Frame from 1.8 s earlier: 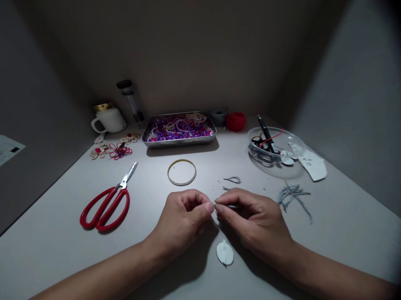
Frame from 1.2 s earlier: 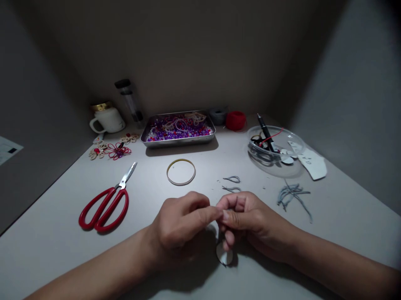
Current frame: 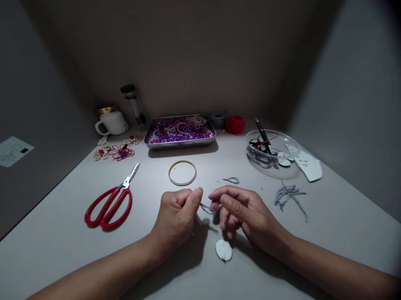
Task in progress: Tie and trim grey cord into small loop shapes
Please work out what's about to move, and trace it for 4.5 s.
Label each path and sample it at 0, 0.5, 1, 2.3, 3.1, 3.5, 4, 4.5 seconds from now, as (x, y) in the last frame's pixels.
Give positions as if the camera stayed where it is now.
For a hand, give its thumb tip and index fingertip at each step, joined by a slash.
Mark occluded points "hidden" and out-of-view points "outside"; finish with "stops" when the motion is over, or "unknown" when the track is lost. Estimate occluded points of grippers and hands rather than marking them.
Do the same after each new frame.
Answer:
short grey cord piece: (207, 208) (209, 204) (212, 204) (283, 200) (283, 200) (269, 189) (246, 174) (246, 174)
short grey cord piece: hidden hidden hidden hidden hidden hidden (290, 188) (302, 175)
left hand: (201, 191)/(185, 213) (191, 182)/(201, 201) (206, 194)/(207, 207) (205, 196)/(208, 198) (209, 199)/(211, 201) (209, 199)/(210, 202) (211, 203)/(213, 207) (212, 200)/(214, 206)
right hand: (217, 198)/(210, 201) (210, 205)/(212, 207) (213, 201)/(217, 208) (302, 185)/(302, 190) (310, 180)/(298, 177) (273, 200)/(266, 195) (296, 183)/(292, 184) (301, 178)/(295, 183)

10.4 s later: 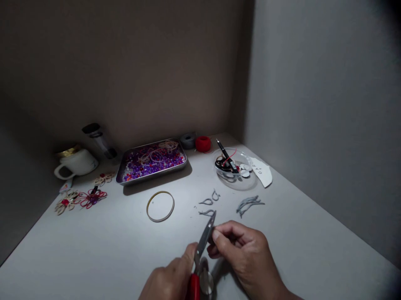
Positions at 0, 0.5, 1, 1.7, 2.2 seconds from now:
short grey cord piece: (212, 234) (197, 280) (193, 274) (199, 259) (196, 271)
right hand: (208, 231)/(210, 240) outside (215, 299)/(199, 296) (196, 253)/(200, 262) (191, 273)/(199, 280)

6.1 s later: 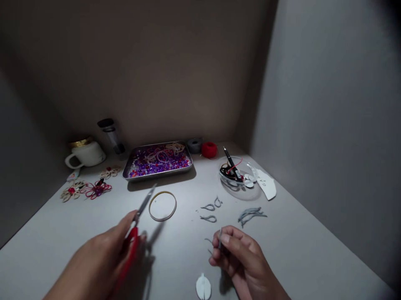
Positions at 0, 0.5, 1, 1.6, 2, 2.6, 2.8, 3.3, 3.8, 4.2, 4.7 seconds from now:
red-handled scissors: (132, 237) (109, 216) (92, 239) stops
short grey cord piece: (216, 241) (221, 247) (219, 254) (204, 249) (204, 251) (203, 253) (203, 251) (205, 258) stops
left hand: (136, 238)/(138, 218) (117, 233)/(120, 226) (208, 264)/(221, 256) (209, 258)/(204, 246) (211, 265)/(204, 236) (211, 267)/(206, 237) (212, 269)/(208, 239) (209, 259)/(203, 256) (208, 263)/(201, 264) (206, 258)/(201, 264) (206, 259)/(209, 262)
right hand: (219, 233)/(220, 243) (233, 236)/(233, 240) (227, 242)/(223, 243) (204, 251)/(206, 261) (202, 252)/(205, 261) (202, 251)/(204, 266) (202, 247)/(205, 265) (202, 250)/(206, 265) (204, 253)/(207, 270) (204, 249)/(207, 264) (204, 253)/(208, 267)

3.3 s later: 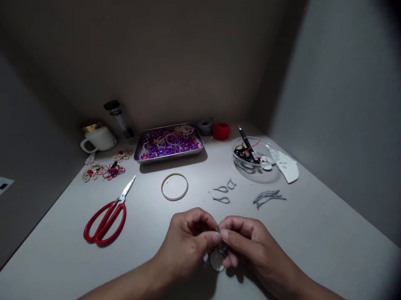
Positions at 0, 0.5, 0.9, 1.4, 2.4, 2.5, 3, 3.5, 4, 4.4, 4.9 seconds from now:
thin roll of tape: (175, 187) (175, 187) (175, 187) (175, 187) (175, 187) (175, 187) (175, 187) (175, 187) (175, 187) (176, 187) (203, 200)
short grey cord piece: (221, 236) (222, 239) (222, 238) (222, 237) (217, 224) (218, 223) (221, 233) (222, 226) (221, 235) (224, 219) (224, 230)
left hand: (225, 237)/(218, 234) (224, 241)/(217, 241) (221, 236)/(216, 241) (221, 237)/(224, 240) (212, 222)/(210, 229) (211, 221)/(208, 230) (217, 234)/(219, 244) (212, 224)/(217, 220) (214, 236)/(222, 243) (170, 201)/(179, 202) (199, 211)/(197, 218)
right hand: (217, 229)/(220, 241) (219, 232)/(222, 246) (219, 228)/(221, 241) (219, 231)/(223, 244) (219, 226)/(220, 237) (220, 225)/(223, 236) (219, 232)/(219, 239) (222, 225)/(225, 235) (219, 235)/(223, 244) (222, 220)/(225, 230) (229, 231)/(225, 233)

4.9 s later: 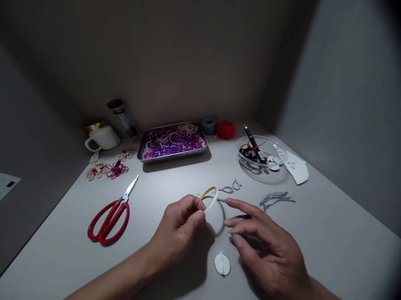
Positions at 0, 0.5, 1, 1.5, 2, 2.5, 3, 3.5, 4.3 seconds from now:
thin roll of tape: (207, 201) (207, 203) (201, 204) (204, 205) (205, 206) (205, 205) (201, 205) (202, 205) (206, 212)
short grey cord piece: (230, 233) (223, 235) (220, 244) (221, 239) (220, 242) (218, 227) (218, 230) (220, 233) (220, 234)
left hand: (204, 213)/(202, 220) (209, 218)/(209, 224) (209, 220)/(215, 225) (211, 222)/(215, 231) (212, 222)/(215, 233) (215, 223)/(218, 232) (211, 225)/(215, 232) (208, 229)/(216, 233) (209, 233)/(213, 242)
right hand: (235, 234)/(231, 236) (229, 237)/(225, 241) (232, 245)/(224, 250) (229, 243)/(225, 247) (230, 243)/(228, 247) (227, 230)/(218, 234) (226, 231)/(221, 236) (228, 234)/(224, 244) (227, 237)/(229, 245)

